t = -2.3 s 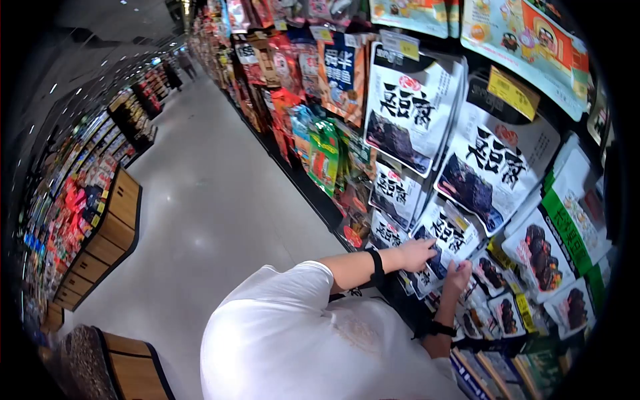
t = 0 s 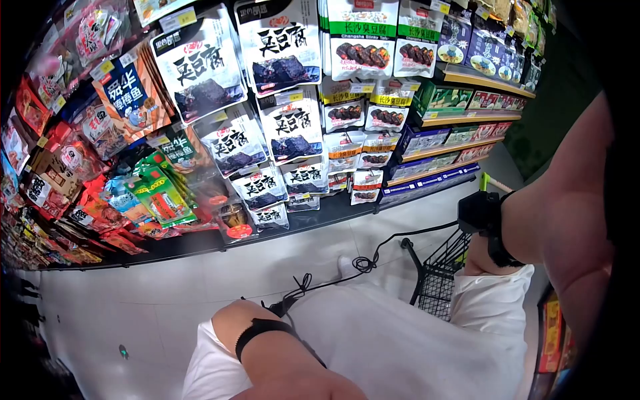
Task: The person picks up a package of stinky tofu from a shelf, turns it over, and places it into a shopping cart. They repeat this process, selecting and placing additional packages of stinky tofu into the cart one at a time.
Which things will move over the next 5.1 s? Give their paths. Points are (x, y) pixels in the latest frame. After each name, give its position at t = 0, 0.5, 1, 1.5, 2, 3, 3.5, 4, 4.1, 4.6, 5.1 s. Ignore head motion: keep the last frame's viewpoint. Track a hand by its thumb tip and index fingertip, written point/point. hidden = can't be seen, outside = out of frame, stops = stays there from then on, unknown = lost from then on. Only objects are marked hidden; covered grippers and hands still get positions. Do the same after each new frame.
black wire shopping cart with green trim: (450, 265) (450, 265) (450, 265) (450, 265) (473, 295) (460, 323) (453, 326) (424, 325) (425, 315) (410, 305) (416, 282)

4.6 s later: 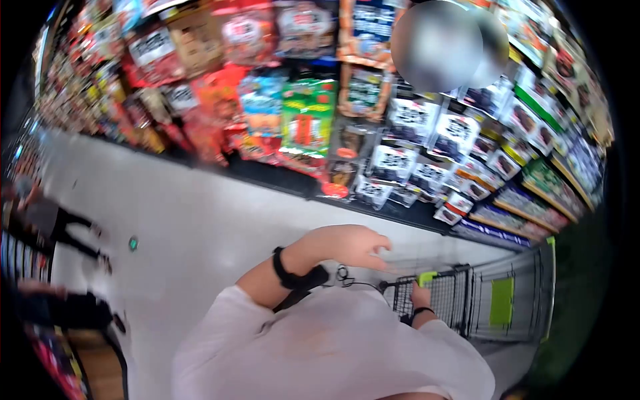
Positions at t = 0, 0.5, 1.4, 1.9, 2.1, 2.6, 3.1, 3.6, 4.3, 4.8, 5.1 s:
black wire shopping cart with green trim: (480, 302) (487, 288) (493, 280) (488, 281) (489, 282) (491, 286) (490, 288) (491, 288) (482, 293) stops
white and black stinky tofu pouch: (441, 58) (441, 58) (442, 53) (437, 53) (439, 55) (442, 54) (442, 55) (455, 69) (462, 186) (453, 198) (454, 214)
left hand: (382, 265)/(386, 249) (394, 146)/(394, 140) (428, 77)/(424, 74) (420, 73)/(421, 73) (422, 75)/(423, 75) (426, 77)/(427, 77) (420, 68)/(421, 72) (427, 82)/(428, 87) (434, 174)/(435, 185) (389, 126)/(385, 125) (397, 126)/(391, 123)
right hand: (413, 280)/(414, 289) (417, 258)/(416, 265) (431, 251)/(432, 258) (433, 254)/(435, 259) (431, 256)/(434, 261) (435, 251)/(440, 259) (440, 248)/(445, 258) (453, 243)/(456, 254) (459, 210)/(456, 206) (447, 222)/(447, 221) (444, 239)/(445, 238)

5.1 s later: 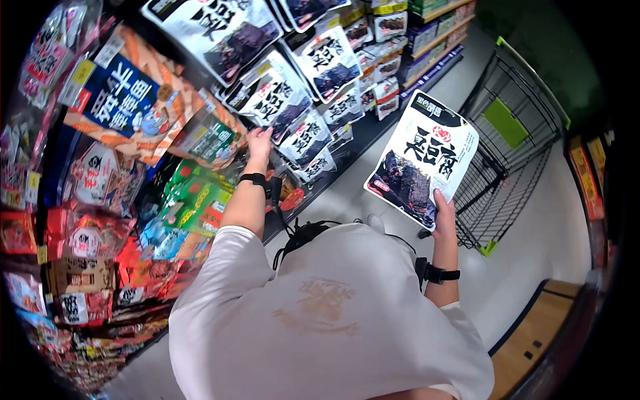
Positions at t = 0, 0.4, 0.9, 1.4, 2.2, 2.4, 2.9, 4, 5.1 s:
white and black stinky tofu pouch: (424, 160) (440, 170) (443, 152) (419, 143) (415, 155) (453, 136) (477, 124) (445, 197) (449, 196)
left hand: (272, 125)/(263, 126) (288, 134)/(289, 145) (397, 191)/(418, 155) (368, 177)/(382, 156) (358, 195)/(369, 173) (386, 175)/(389, 156) (430, 162)/(430, 154) (286, 171)/(278, 171) (234, 48)/(230, 44)
right hand: (436, 188)/(434, 179) (445, 201)/(444, 192) (449, 178)/(446, 172) (437, 191)/(433, 187) (431, 175)/(430, 157) (498, 131)/(493, 123) (492, 136)/(488, 125) (446, 185)/(448, 179) (463, 149)/(463, 145)

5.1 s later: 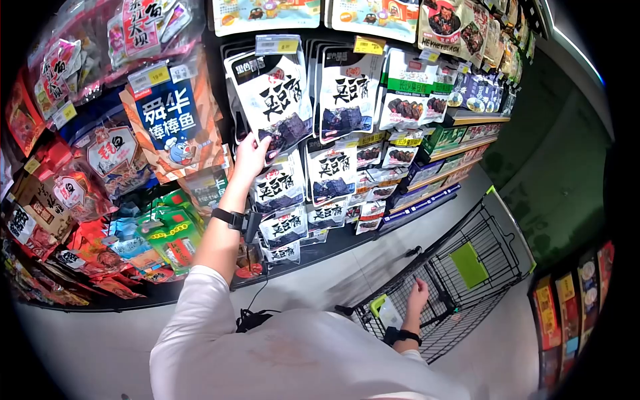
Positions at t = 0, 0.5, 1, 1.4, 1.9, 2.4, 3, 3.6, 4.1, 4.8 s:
white and black stinky tofu pouch: (390, 316) (390, 316) (390, 316) (390, 316) (388, 318) (464, 337) (458, 352) (421, 311) (386, 321) (386, 312)
white and black stinky tofu pouch: (274, 100) (268, 109) (257, 146) (323, 234) (334, 263) (316, 289) (345, 303) (288, 291) (292, 277) (325, 245)
left hand: (269, 135)/(268, 129) (245, 136)/(246, 140) (244, 167)/(238, 161) (317, 251)/(314, 251) (326, 282)/(327, 278) (298, 319)/(301, 312) (312, 341)/(315, 328) (330, 322)/(335, 328) (351, 311)/(352, 317) (377, 291)/(377, 296)
right hand: (416, 281)/(416, 278) (429, 280)/(428, 280) (426, 313)/(424, 313) (394, 315)/(401, 313) (392, 316)/(394, 320) (458, 308)/(459, 309) (458, 325)/(452, 323) (431, 299)/(430, 304) (394, 314)/(395, 318) (393, 314)/(402, 309)

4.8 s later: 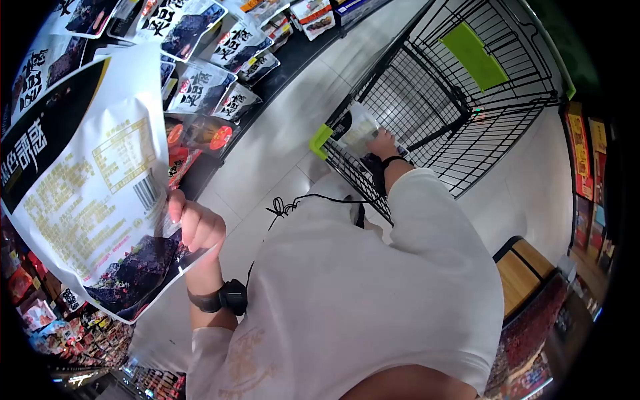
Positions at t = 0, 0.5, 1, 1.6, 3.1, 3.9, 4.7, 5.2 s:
white and black stinky tofu pouch: (95, 185) (187, 185) (506, 242) (373, 136) (356, 144) stops
white and black stinky tofu pouch: hidden hidden hidden hidden (34, 84) (28, 131) (154, 29) (332, 14)
left hand: (173, 203)/(172, 215) (224, 197)/(252, 216) (257, 166)/(263, 177) (217, 170)/(222, 174) (55, 103)/(58, 107) (42, 172)/(40, 159) (108, 179)/(69, 159) (184, 144)/(160, 106)
right hand: (372, 136)/(384, 126) (317, 170)/(296, 150) (509, 146)/(494, 128) (394, 124)/(397, 125) (378, 81)/(377, 78) (127, 138)/(94, 121) (294, 58)/(280, 22) (416, 101)/(409, 68)

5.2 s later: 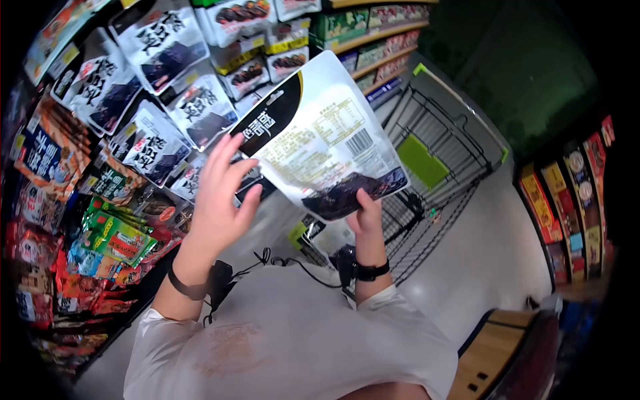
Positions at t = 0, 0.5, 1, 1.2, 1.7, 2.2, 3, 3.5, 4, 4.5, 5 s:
white and black stinky tofu pouch: (322, 140) (360, 233) (334, 243) stops
white and black stinky tofu pouch: (98, 85) (98, 85) (98, 85) (98, 85) (98, 85) (98, 83) (76, 123) (126, 135) (163, 139) (230, 121) (394, 214)
left hand: (252, 184)/(252, 160) (278, 211)/(285, 190) (247, 216)/(248, 196) (195, 197)/(188, 181) (101, 135)/(94, 135) (108, 105)/(110, 108) (93, 151)/(98, 143) (163, 216)/(138, 186) (173, 200)/(150, 171) (185, 188)/(175, 156) (245, 218)/(242, 193)
right hand: (362, 188)/(359, 170) (375, 241)/(372, 240) (350, 257)/(349, 258) (355, 247)/(352, 249) (370, 229)/(370, 228) (371, 233)/(370, 233) (269, 178)/(272, 164) (195, 174)/(197, 149) (236, 172)/(230, 146) (288, 169)/(288, 147) (398, 221)/(398, 221)

